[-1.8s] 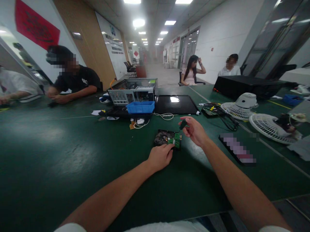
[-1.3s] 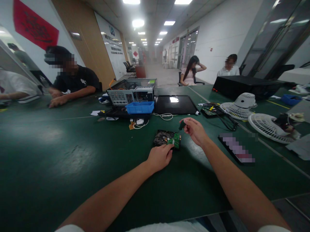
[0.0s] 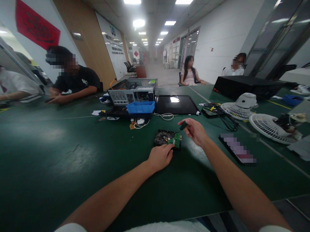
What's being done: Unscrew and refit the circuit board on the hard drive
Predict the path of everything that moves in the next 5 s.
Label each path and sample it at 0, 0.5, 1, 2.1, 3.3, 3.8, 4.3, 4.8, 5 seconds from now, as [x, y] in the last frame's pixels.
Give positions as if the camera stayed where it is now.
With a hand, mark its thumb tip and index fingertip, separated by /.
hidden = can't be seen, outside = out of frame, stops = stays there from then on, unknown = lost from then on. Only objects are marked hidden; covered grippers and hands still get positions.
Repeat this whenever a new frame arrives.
left hand: [172, 150]/[175, 145] [172, 151]/[175, 145] [172, 150]/[175, 145] [172, 150]/[175, 145] [170, 148]/[170, 140] [170, 149]/[170, 143] [170, 149]/[171, 143] stops

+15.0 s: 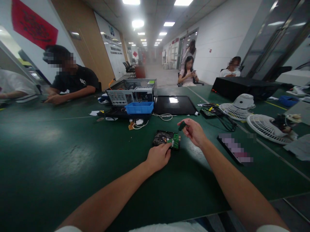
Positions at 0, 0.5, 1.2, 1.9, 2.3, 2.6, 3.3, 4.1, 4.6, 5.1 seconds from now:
green-handled screwdriver: [182, 126] [183, 126] [183, 126] [182, 125] [182, 127] [182, 125] [182, 124] [175, 137] stops
left hand: [170, 150]/[172, 143] [170, 150]/[172, 143] [170, 150]/[172, 143] [170, 149]/[172, 143] [137, 134]/[137, 135] [131, 136]/[131, 137] [130, 134]/[130, 135] [166, 137]/[165, 139] [166, 137]/[165, 139] [166, 136]/[167, 137]
right hand: [185, 121]/[183, 123] [186, 120]/[183, 120] [185, 120]/[182, 121] [185, 120]/[182, 119] [185, 120]/[181, 120] [185, 120]/[181, 120] [186, 118]/[183, 118] [167, 138]/[167, 134] [166, 138]/[165, 138] [168, 136]/[167, 136]

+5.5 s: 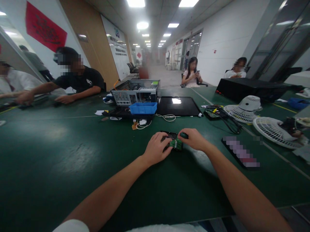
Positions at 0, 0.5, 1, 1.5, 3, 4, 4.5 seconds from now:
green-handled screwdriver: [184, 135] [183, 139] [187, 134] [189, 131] [190, 124] [185, 124] [184, 123]
left hand: [171, 147]/[173, 140] [171, 152]/[174, 143] [170, 151]/[174, 143] [170, 149]/[166, 132] [169, 145]/[169, 137] [173, 152]/[174, 140] [173, 152]/[175, 140]
right hand: [179, 137]/[178, 137] [180, 142]/[181, 142] [183, 137]/[185, 138] [182, 133]/[183, 135] [188, 123]/[193, 116] [181, 127]/[187, 117] [182, 127]/[186, 116]

